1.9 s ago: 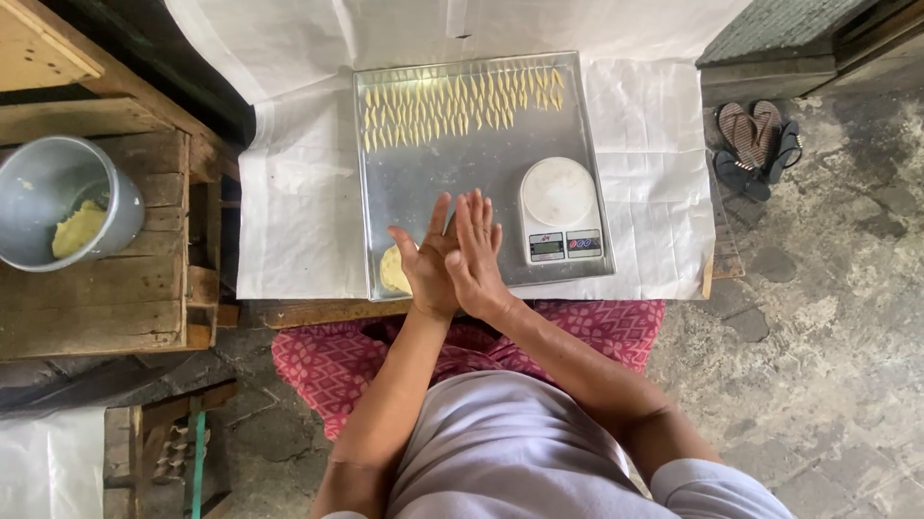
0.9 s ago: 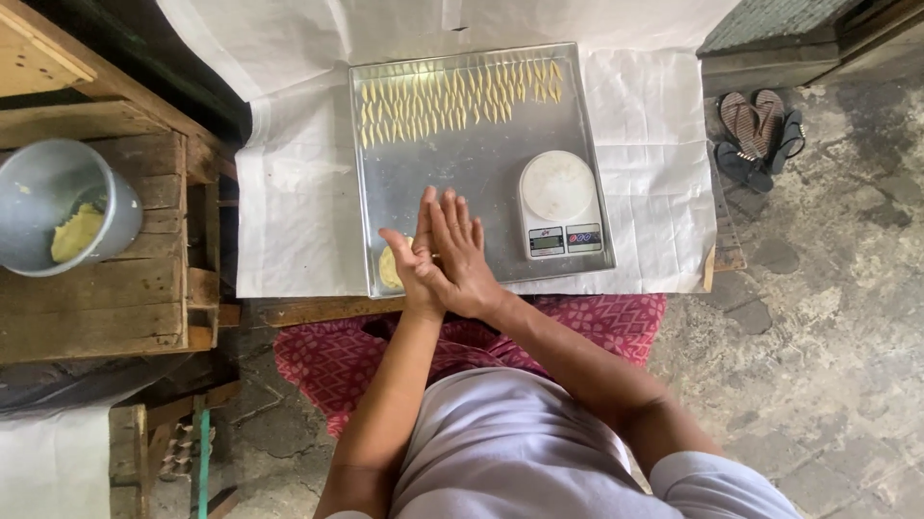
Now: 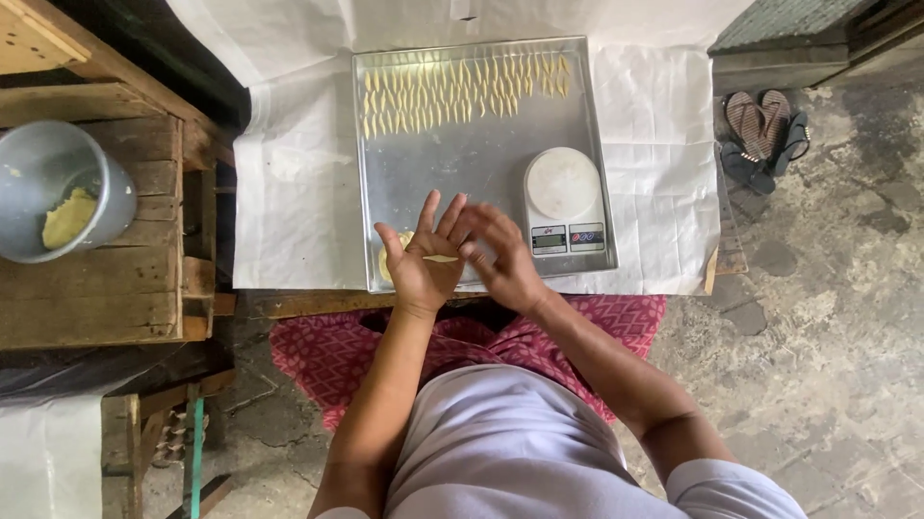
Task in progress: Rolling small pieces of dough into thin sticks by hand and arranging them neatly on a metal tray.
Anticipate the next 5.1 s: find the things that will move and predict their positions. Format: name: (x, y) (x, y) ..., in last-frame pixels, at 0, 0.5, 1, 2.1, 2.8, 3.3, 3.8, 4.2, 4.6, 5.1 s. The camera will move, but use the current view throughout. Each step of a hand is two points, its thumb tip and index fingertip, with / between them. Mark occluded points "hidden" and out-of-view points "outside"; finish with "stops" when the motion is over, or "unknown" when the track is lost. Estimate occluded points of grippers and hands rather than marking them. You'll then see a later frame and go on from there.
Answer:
thin dough stick: (442, 258) (464, 258) (543, 113) (528, 102) (539, 106) stops
left hand: (371, 230)/(434, 193) (409, 237)/(439, 222) (469, 278)/(454, 256) (467, 281)/(454, 265) (435, 275)/(430, 262) (433, 280)/(429, 260) (433, 281)/(427, 258) stops
right hand: (460, 252)/(457, 217) (471, 259)/(470, 255) (542, 127)/(539, 126) (526, 117)/(526, 114) (434, 276)/(435, 271) (439, 274)/(437, 257) (436, 271)/(437, 257) (436, 269)/(441, 262) stops

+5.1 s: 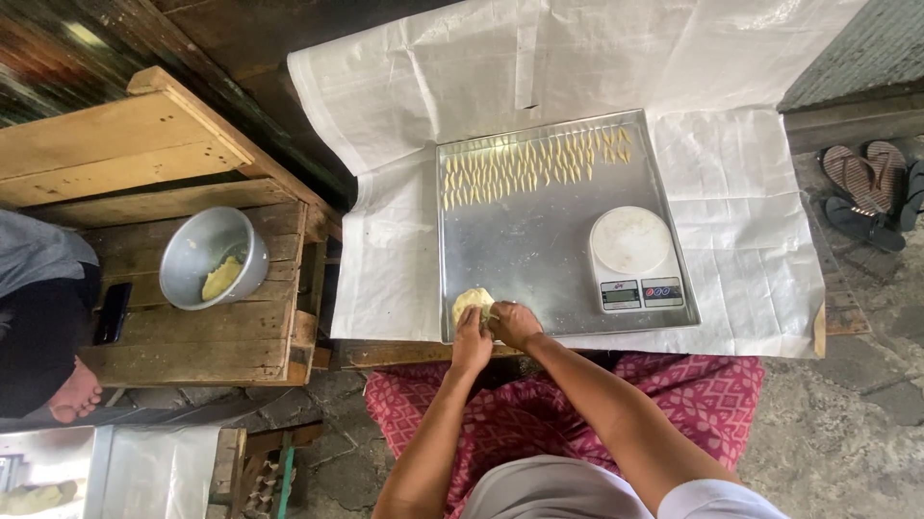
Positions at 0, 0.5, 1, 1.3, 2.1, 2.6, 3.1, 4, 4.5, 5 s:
small piece of dough: hidden hidden (500, 301) (510, 316) (508, 328) (514, 332) (517, 332) (516, 333) (519, 338) (525, 335)
left hand: (484, 328)/(478, 304) (482, 327)/(477, 305) (481, 326)/(473, 303) (495, 321)/(488, 306) (510, 331)/(512, 318) (517, 328)/(519, 332) (518, 335)/(518, 325) (520, 331)/(523, 332) (519, 338)/(520, 325) (525, 339)/(526, 330)
right hand: (491, 321)/(495, 319) (488, 323)/(494, 320) (497, 304)/(504, 306) (510, 316)/(505, 319) (514, 342)/(510, 326) (524, 332)/(518, 333) (523, 335)/(514, 329) (524, 333)/(516, 328) (520, 337)/(513, 327) (525, 345)/(519, 331)

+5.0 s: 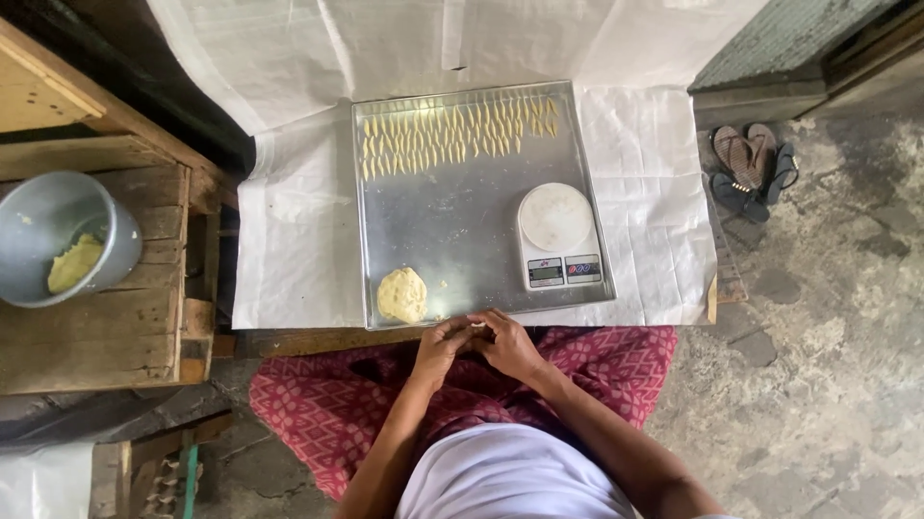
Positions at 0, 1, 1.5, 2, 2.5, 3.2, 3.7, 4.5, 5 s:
small piece of dough: (476, 326) hidden hidden hidden (440, 339) (557, 221) (554, 229) (554, 229) (551, 237)
left hand: (474, 328)/(473, 318) (473, 307)/(482, 297) (465, 287)/(468, 264) (453, 289)/(474, 274) (394, 296)/(424, 283) (380, 305)/(401, 296) (453, 310)/(450, 301) (453, 312)/(452, 305) (456, 316)/(455, 308)
right hand: (476, 335)/(470, 321) (484, 280)/(486, 256) (467, 301)/(470, 255) (467, 293)/(469, 247) (454, 344)/(437, 333) (554, 220)/(560, 209) (501, 304)/(498, 301) (501, 306)/(500, 304) (541, 248)/(543, 237)

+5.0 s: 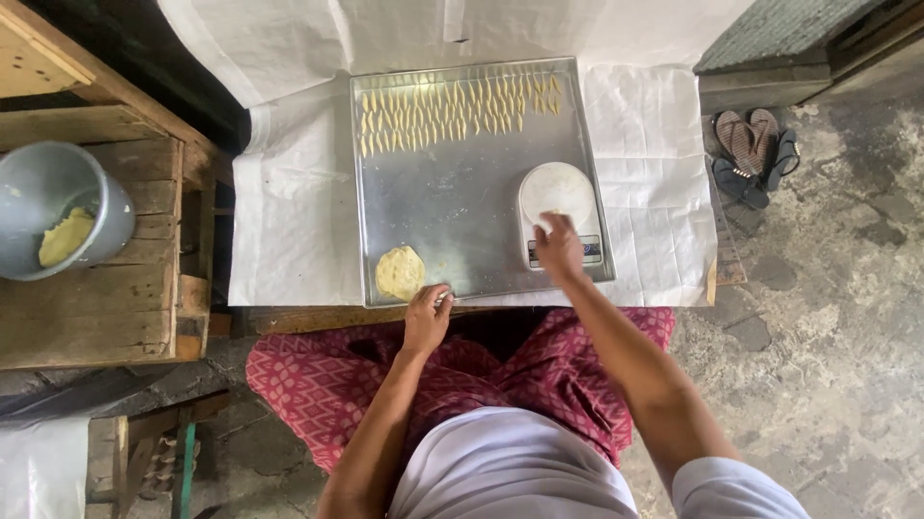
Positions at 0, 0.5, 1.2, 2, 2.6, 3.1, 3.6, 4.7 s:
small piece of dough: (547, 218) (557, 211) (472, 295) (466, 293) (465, 287) hidden hidden hidden
left hand: (451, 296)/(450, 288) (450, 298)/(447, 289) (468, 297)/(469, 291) (468, 302)/(465, 290) (462, 287)/(469, 280) (413, 263)/(428, 240) (397, 262)/(401, 230) (407, 254)/(405, 221)
right hand: (537, 230)/(539, 219) (557, 216)/(557, 209) (467, 301)/(462, 288) (476, 301)/(467, 293) (470, 284)/(476, 260) (431, 302)/(440, 257) (433, 327)/(433, 274) (445, 325)/(439, 272)

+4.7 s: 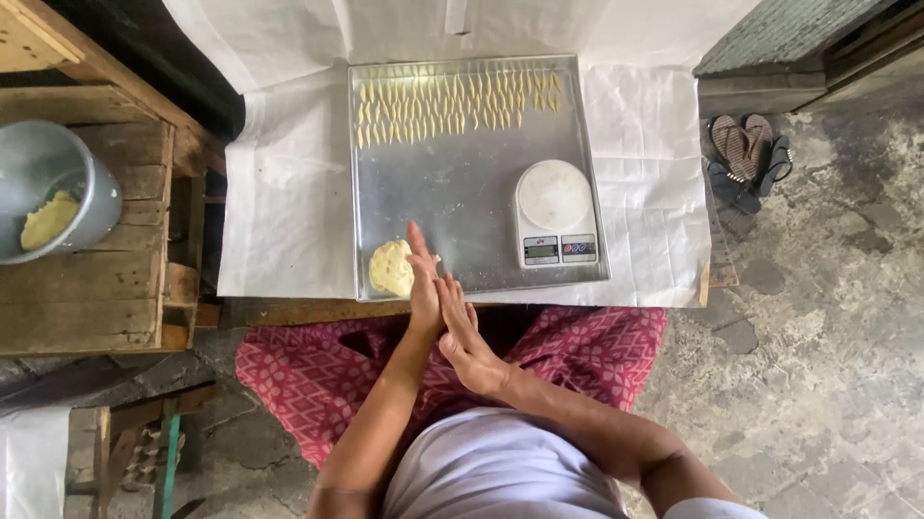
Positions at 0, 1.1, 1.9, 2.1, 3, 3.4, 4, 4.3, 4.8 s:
small piece of dough: hidden (433, 275) hidden hidden (475, 238) (540, 115) (525, 113) (527, 106) (537, 113)
left hand: (406, 253)/(405, 218) (379, 250)/(439, 209) (408, 260)/(421, 214) (385, 255)/(421, 214) (447, 265)/(446, 243) (490, 305)/(472, 277) (502, 306)/(478, 277) (502, 303)/(478, 274) (486, 312)/(472, 302)
right hand: (444, 331)/(438, 273) (492, 267)/(485, 213) (430, 295)/(417, 244) (443, 287)/(436, 225) (482, 254)/(477, 248) (538, 135)/(540, 135) (534, 125)/(531, 126) (530, 128)/(533, 120) (417, 274)/(417, 262)

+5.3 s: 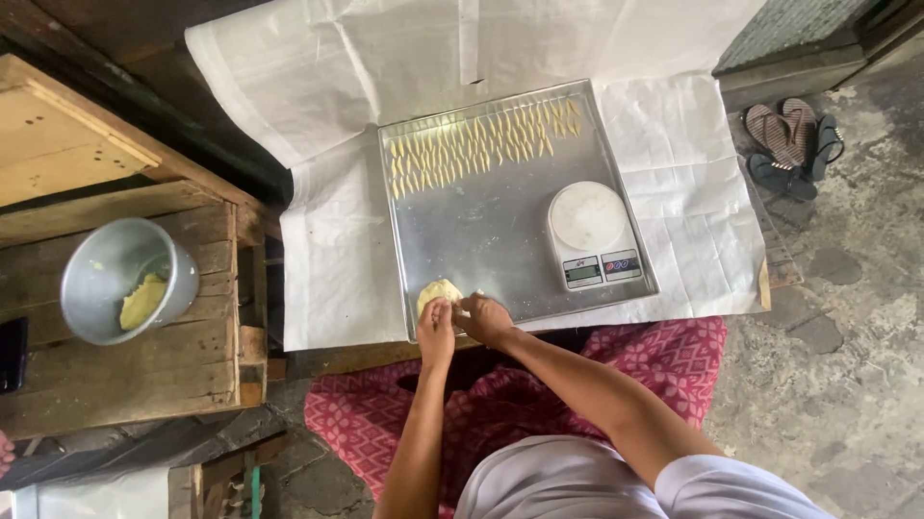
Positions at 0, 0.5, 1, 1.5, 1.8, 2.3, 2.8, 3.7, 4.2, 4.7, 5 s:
small piece of dough: hidden hidden hidden hidden (477, 296) (505, 316) (516, 313) (523, 315) (519, 310) (517, 312) (511, 313)
left hand: (449, 304)/(448, 301) (452, 299)/(452, 304) (453, 298)/(454, 305) (452, 299)/(449, 305) (456, 298)/(450, 304) (461, 304)/(457, 301) (471, 300)/(468, 292) (481, 288)/(480, 290) (522, 313)/(516, 309) (521, 316)/(518, 308) (508, 314)/(508, 309)
right hand: (456, 316)/(463, 309) (458, 312)/(459, 310) (458, 320)/(459, 313) (458, 314)/(464, 313) (473, 300)/(476, 295) (502, 314)/(503, 308) (519, 306)/(511, 312) (521, 310)/(521, 311) (520, 306)/(518, 309) (518, 315)/(519, 310) (519, 324)/(510, 312)

